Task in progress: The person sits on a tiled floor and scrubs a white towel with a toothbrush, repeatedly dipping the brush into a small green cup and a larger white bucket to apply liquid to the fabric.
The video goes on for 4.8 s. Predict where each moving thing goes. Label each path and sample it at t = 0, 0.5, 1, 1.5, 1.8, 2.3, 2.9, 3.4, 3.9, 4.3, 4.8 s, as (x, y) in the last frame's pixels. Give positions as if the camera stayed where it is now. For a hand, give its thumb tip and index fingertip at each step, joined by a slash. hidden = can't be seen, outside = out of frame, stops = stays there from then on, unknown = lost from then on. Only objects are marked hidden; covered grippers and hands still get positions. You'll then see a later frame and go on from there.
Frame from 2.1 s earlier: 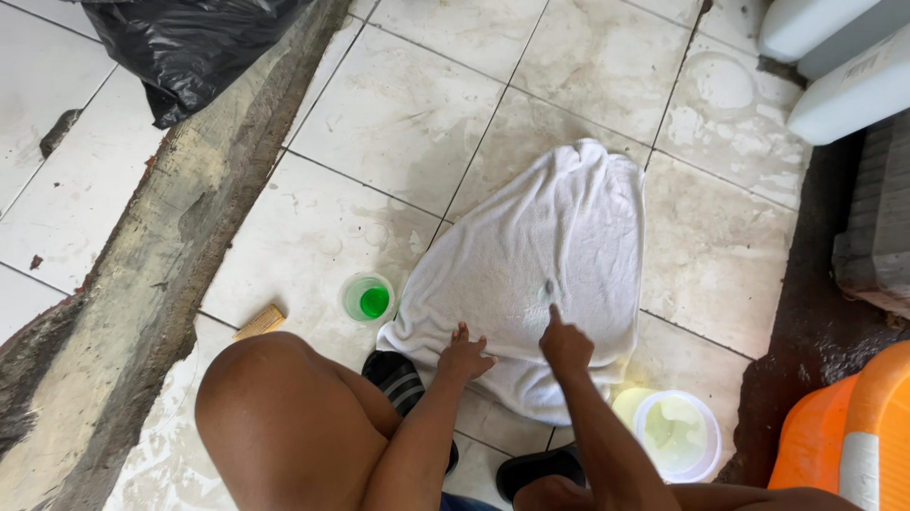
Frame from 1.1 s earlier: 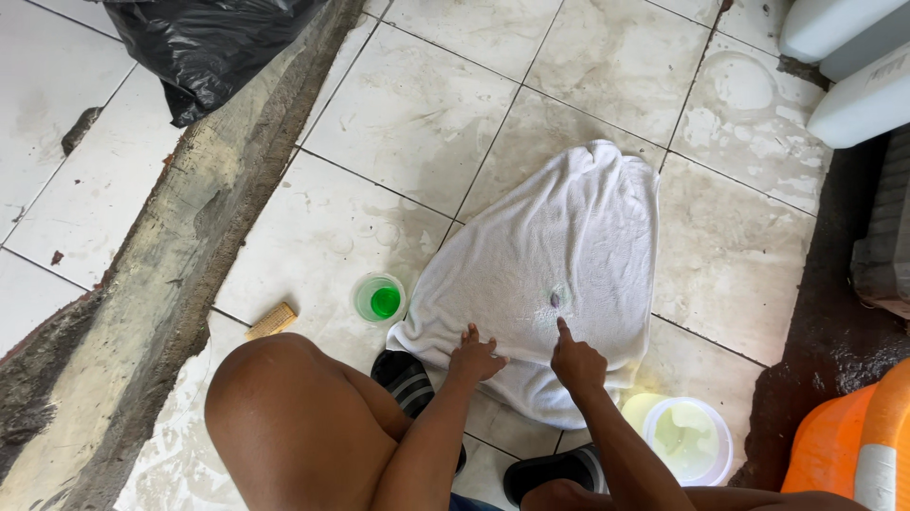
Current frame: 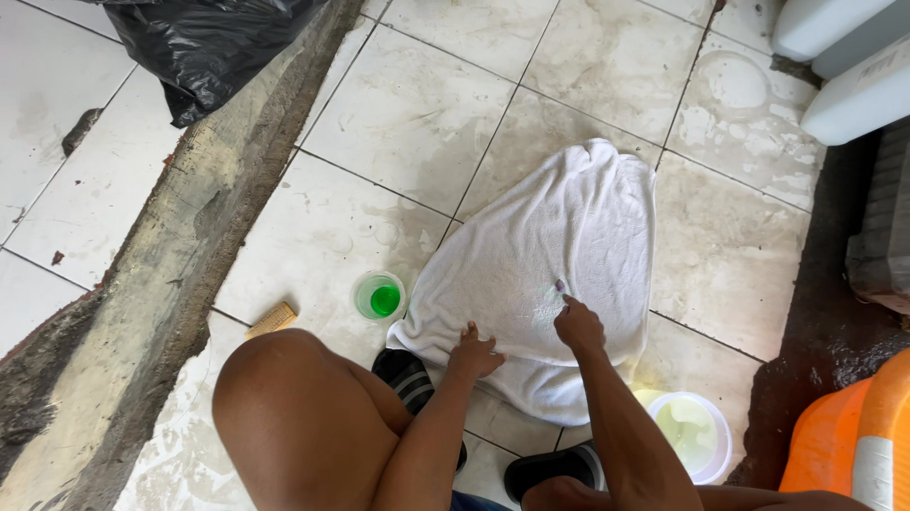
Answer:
right hand: (563, 312)/(562, 301) (566, 317)/(563, 303) (565, 321)/(562, 306) (568, 322)/(564, 307) (567, 319)/(563, 304) (560, 321)/(560, 299) (563, 326)/(560, 309) (561, 333)/(559, 309) (571, 325)/(569, 307) (569, 316)/(566, 302) (562, 318)/(561, 297)

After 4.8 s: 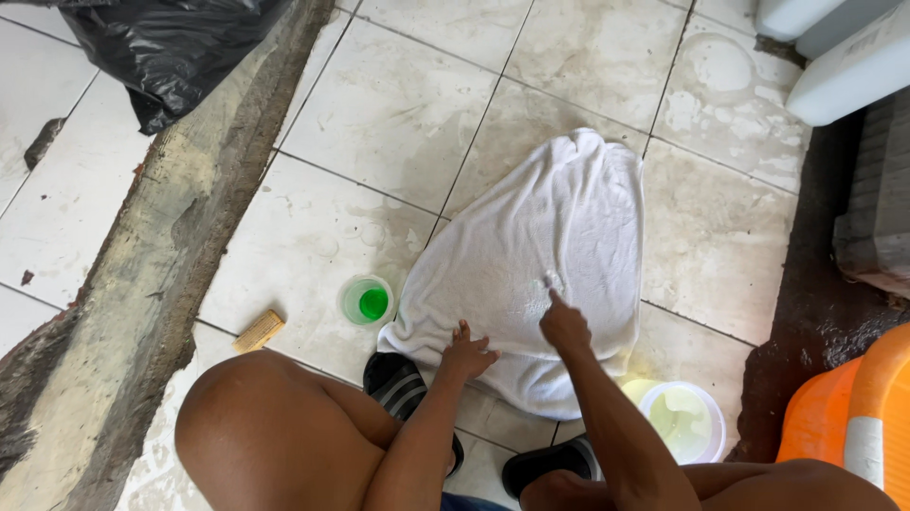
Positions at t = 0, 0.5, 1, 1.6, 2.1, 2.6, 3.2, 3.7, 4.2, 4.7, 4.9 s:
toothbrush: (550, 290) (549, 303) (550, 303) (555, 290) (551, 297) (553, 302) (556, 296) (556, 298) (538, 345) (541, 326) (550, 324)
right hand: (554, 314)/(552, 293) (550, 329)/(551, 303) (555, 327)/(554, 303) (555, 316)/(555, 292) (552, 326)/(554, 300) (560, 325)/(557, 306) (557, 320)/(559, 297) (556, 321)/(556, 299) (539, 369)/(537, 345) (545, 352)/(544, 327) (553, 351)/(549, 329)

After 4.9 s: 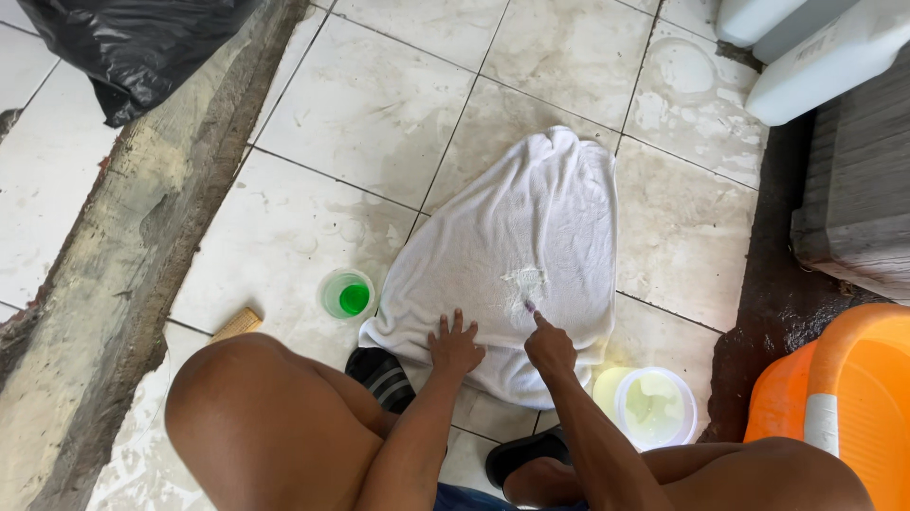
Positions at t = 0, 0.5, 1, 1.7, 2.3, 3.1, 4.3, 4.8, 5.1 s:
toothbrush: (533, 311) (532, 313) (517, 318) (520, 317) (525, 306) (525, 302) (522, 306) (519, 303) (524, 288)
right hand: (536, 337)/(532, 316) (538, 335)/(531, 318) (524, 345)/(522, 320) (534, 339)/(528, 317) (526, 335)/(525, 310) (528, 334)/(527, 308) (525, 334)/(525, 309) (522, 332)/(520, 305) (529, 319)/(528, 291)

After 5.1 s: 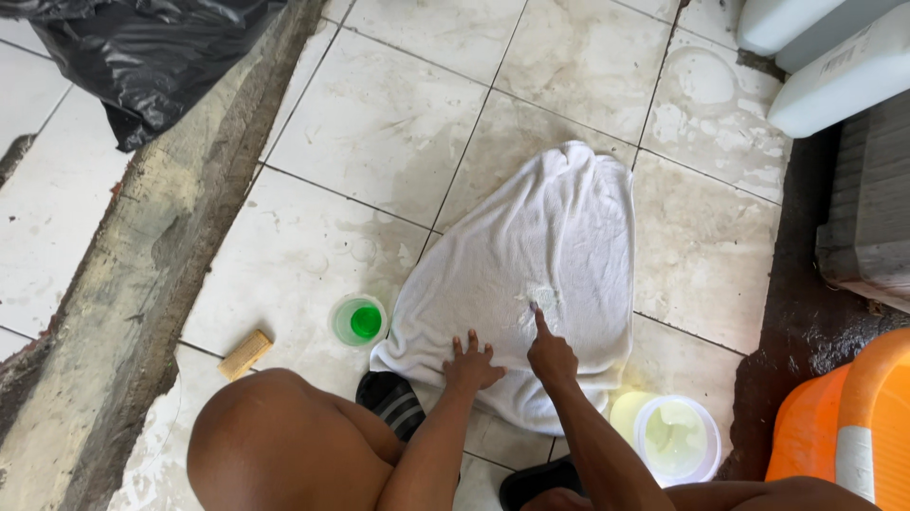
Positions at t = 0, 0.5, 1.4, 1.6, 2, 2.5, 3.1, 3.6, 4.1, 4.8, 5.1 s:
toothbrush: (536, 311) (550, 296) (544, 296) (544, 300) (547, 297) (547, 292) (543, 302) (546, 292) (540, 299) (546, 289) (548, 291)
left hand: (506, 367)/(490, 344) (488, 350)/(489, 319) (494, 368)/(492, 343) (496, 370)/(492, 345) (498, 370)/(492, 345) stops
right hand: (542, 343)/(540, 314) (546, 318)/(542, 298) (546, 327)/(545, 298) (548, 330)/(545, 302) (550, 327)/(546, 300) (549, 323)/(546, 296) (547, 331)/(544, 301) (548, 316)/(543, 293) (543, 325)/(541, 296) (545, 317)/(543, 290) (549, 318)/(544, 291)

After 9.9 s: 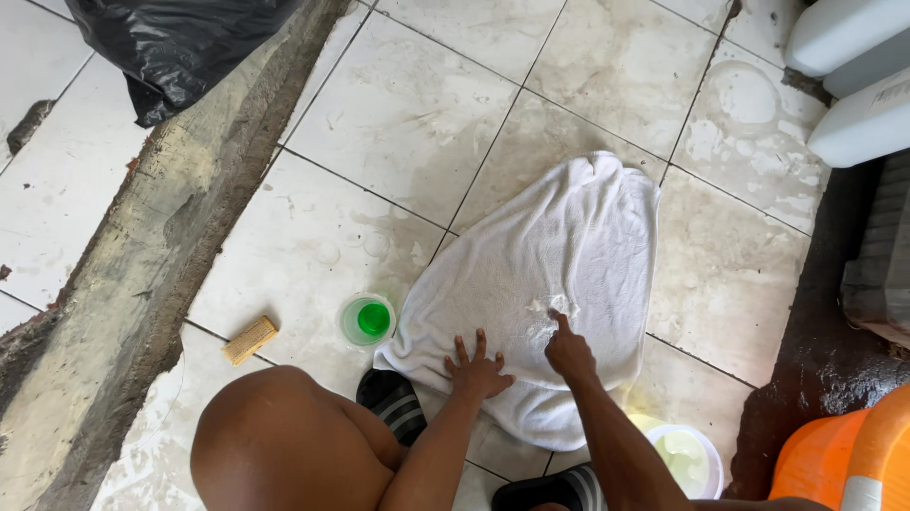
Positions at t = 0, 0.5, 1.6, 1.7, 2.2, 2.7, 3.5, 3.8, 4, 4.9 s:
toothbrush: (556, 315) (559, 310) (544, 310) (515, 314) (572, 327) (548, 323) (517, 313) (512, 296) (506, 314) (506, 314)
left hand: (514, 375)/(502, 353) (513, 376)/(501, 355) (514, 375)/(500, 354) (514, 375)/(501, 357) (492, 370)/(486, 359) (475, 369)/(466, 351) stops
right hand: (556, 333)/(550, 313) (557, 333)/(554, 307) (535, 334)/(540, 307) (514, 340)/(518, 310) (563, 344)/(575, 335) (560, 343)/(557, 334) (516, 331)/(520, 316) (515, 316)/(514, 303) (506, 335)/(508, 315) (510, 343)/(510, 318)

